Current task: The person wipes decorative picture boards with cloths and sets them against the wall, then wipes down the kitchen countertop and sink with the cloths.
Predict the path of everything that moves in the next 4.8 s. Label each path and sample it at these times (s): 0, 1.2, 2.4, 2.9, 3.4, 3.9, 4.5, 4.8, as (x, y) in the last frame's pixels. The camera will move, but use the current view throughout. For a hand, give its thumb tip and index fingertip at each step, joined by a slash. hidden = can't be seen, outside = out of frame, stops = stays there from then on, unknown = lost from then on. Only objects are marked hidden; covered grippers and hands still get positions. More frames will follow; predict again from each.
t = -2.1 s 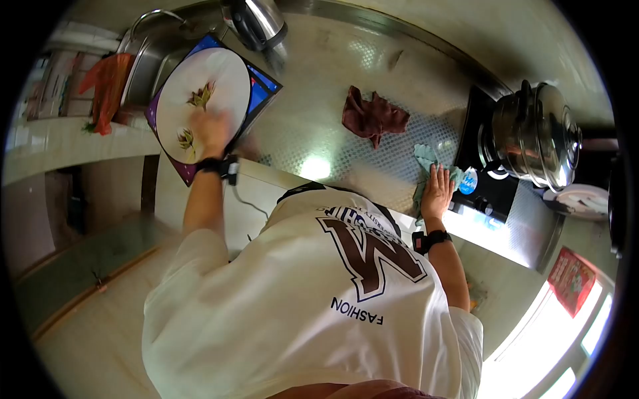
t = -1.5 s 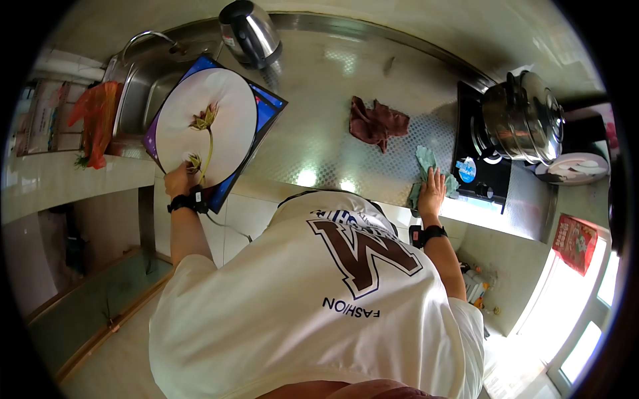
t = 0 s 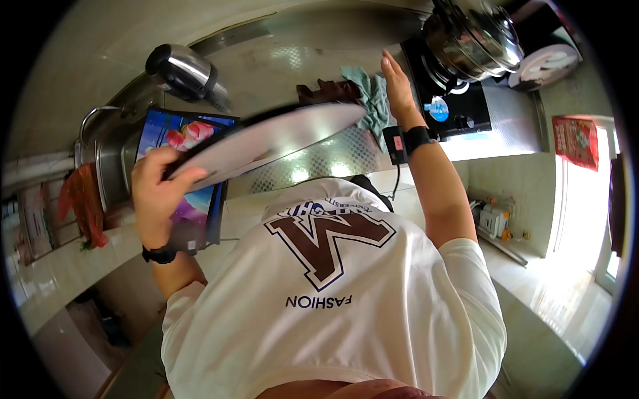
round white board with flower picture: (268, 142) (497, 155) (543, 134) (562, 132) (559, 120) (556, 104) (548, 84) (547, 78)
left hand: (203, 172)/(178, 160) (485, 163)/(492, 140) (519, 144)/(520, 131) (565, 151)/(568, 139) (555, 131)/(555, 123) (560, 108)/(558, 102) (540, 89)/(535, 79) (549, 84)/(550, 71)
right hand: (382, 60)/(382, 51) (527, 172)/(550, 143) (576, 129)/(583, 125) (577, 136)/(580, 122) (584, 125)/(587, 117) (579, 108)/(581, 103) (569, 86)/(576, 81) (563, 82)/(574, 78)

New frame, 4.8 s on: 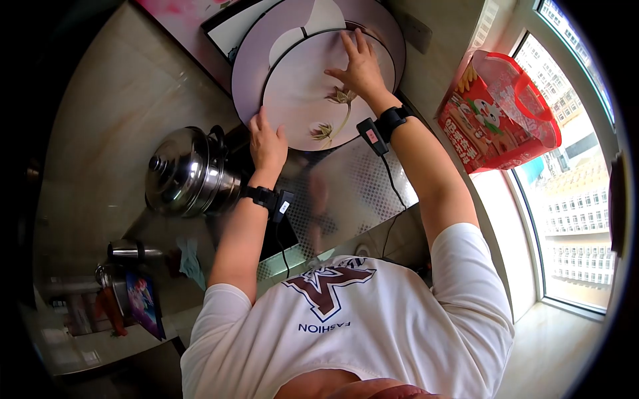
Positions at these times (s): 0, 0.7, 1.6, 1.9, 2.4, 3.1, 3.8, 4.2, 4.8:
light teal cloth: (190, 259) (190, 259) (190, 259) (190, 259) (190, 259) (190, 259) (190, 259) (190, 259) (176, 268)
dark brown cloth: (173, 264) (173, 264) (173, 264) (173, 264) (173, 264) (173, 264) (173, 264) (173, 264) (173, 284)
left hand: (281, 127)/(262, 108) (262, 131)/(235, 108) (310, 380)/outside (306, 385)/outside (285, 216)/(268, 190) (271, 260)/(258, 243) (236, 371)/(230, 366) (221, 367)/(217, 364) (194, 368)/(194, 367)
right hand: (328, 72)/(340, 33) (363, 132)/(364, 95) (430, 221)/(440, 201) (424, 217)/(432, 197) (409, 206)/(413, 184) (401, 196)/(406, 181) (225, 313)/(219, 300) (194, 306)/(190, 293) (162, 292)/(154, 284)

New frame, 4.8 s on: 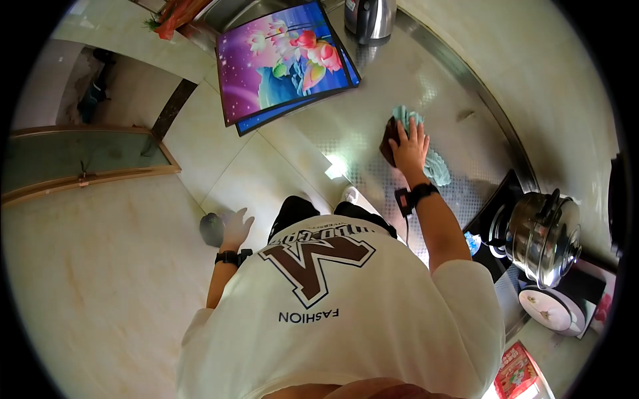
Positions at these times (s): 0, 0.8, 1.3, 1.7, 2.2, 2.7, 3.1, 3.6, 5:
rectangular purple-blue lotus picture board: (280, 62) (277, 59) (273, 59) (257, 72) (314, 130) (393, 178) (403, 168) stops
light teal cloth: (421, 148) (416, 212) (372, 239) (387, 233) (411, 264) (390, 307) (390, 314) (438, 212) (463, 172)
dark brown cloth: (393, 143) (412, 215) (392, 235) (407, 230) (430, 261) (408, 310) (408, 316) (422, 208) (449, 163)
left hand: (251, 219)/(244, 210) (228, 91)/(232, 100) (225, 89)/(234, 93) (207, 106)/(215, 105) (240, 170)/(246, 162) (333, 179)/(337, 174) (347, 156)/(339, 141) (350, 155)/(356, 134) (348, 154)/(354, 133)
right hand: (390, 141)/(399, 121) (420, 205)/(428, 209) (402, 227)/(406, 228) (419, 226)/(422, 225) (445, 265)/(447, 261) (420, 320)/(421, 315) (421, 325)/(422, 320) (421, 213)/(441, 210) (445, 155)/(463, 155)

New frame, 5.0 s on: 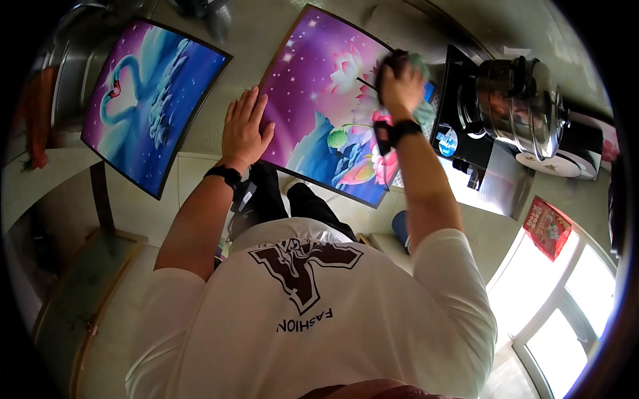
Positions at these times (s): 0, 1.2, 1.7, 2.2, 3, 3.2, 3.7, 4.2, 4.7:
light teal cloth: (411, 78) (321, 26) (330, 28) (342, 69) (323, 22) (321, 26) (303, 63) (296, 86) (355, 102)
dark brown cloth: (391, 75) (294, 50) (293, 42) (288, 38) (282, 33) (283, 48) (282, 107) (285, 148) (349, 147)
left hand: (271, 122)/(265, 94) (340, 42)/(338, 23) (343, 52)/(350, 34) (338, 92)/(351, 75) (329, 43)/(338, 24) (332, 64)/(339, 43) (327, 95)/(328, 72) (305, 114)/(306, 90) (335, 153)/(349, 135)
right hand: (386, 68)/(407, 60) (399, 120)/(416, 107) stops

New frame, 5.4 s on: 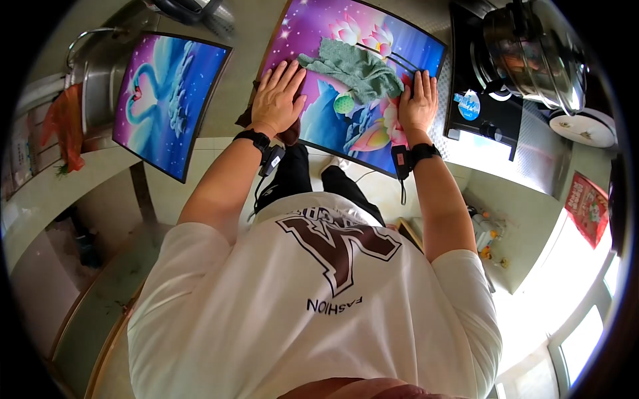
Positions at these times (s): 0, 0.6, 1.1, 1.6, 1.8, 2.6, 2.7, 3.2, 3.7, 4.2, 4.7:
light teal cloth: (354, 70) (348, 116) (395, 57) (397, 50) (340, 54) (415, 77) (414, 74) (346, 121) (349, 48) (366, 28) (318, 13)
right hand: (408, 87)/(417, 73) (344, 138)/(344, 113) (394, 72)/(406, 54) (403, 59)/(416, 43) (343, 76)/(348, 54) (436, 96)/(442, 89) (438, 91)/(446, 82) (343, 158)/(330, 133) (323, 66)/(330, 39) (346, 34)/(356, 13) (295, 25)/outside

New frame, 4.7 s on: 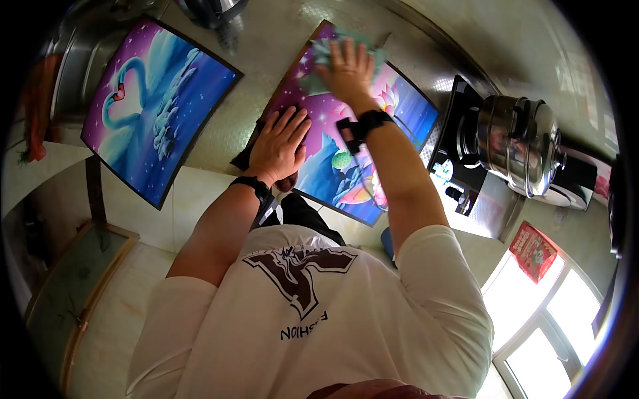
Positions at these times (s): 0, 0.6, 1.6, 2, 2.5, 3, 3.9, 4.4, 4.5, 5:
light teal cloth: (341, 60) (411, 121) (412, 152) (416, 149) (419, 152) (417, 148) (416, 154) (372, 195) (382, 205) (375, 208)
dark brown cloth: (270, 162) (268, 160) (308, 111) (348, 151) (384, 123) (388, 106) (276, 168) (274, 174) (273, 175) (331, 194)
left hand: (303, 145)/(308, 121) (301, 145)/(308, 121) (335, 85)/(340, 58) (370, 156)/(390, 142) (410, 143)/(424, 127) (419, 121)/(429, 106) (301, 162)/(310, 132) (300, 162)/(310, 135) (300, 163)/(309, 135) (336, 161)/(321, 126)
right hand: (316, 67)/(333, 41) (394, 123)/(413, 108) (392, 161)/(406, 145) (394, 160)/(408, 144) (393, 162)/(408, 146) (393, 161)/(408, 145) (395, 164)/(411, 148) (352, 217)/(361, 194) (366, 225)/(369, 208) (360, 228)/(365, 208)

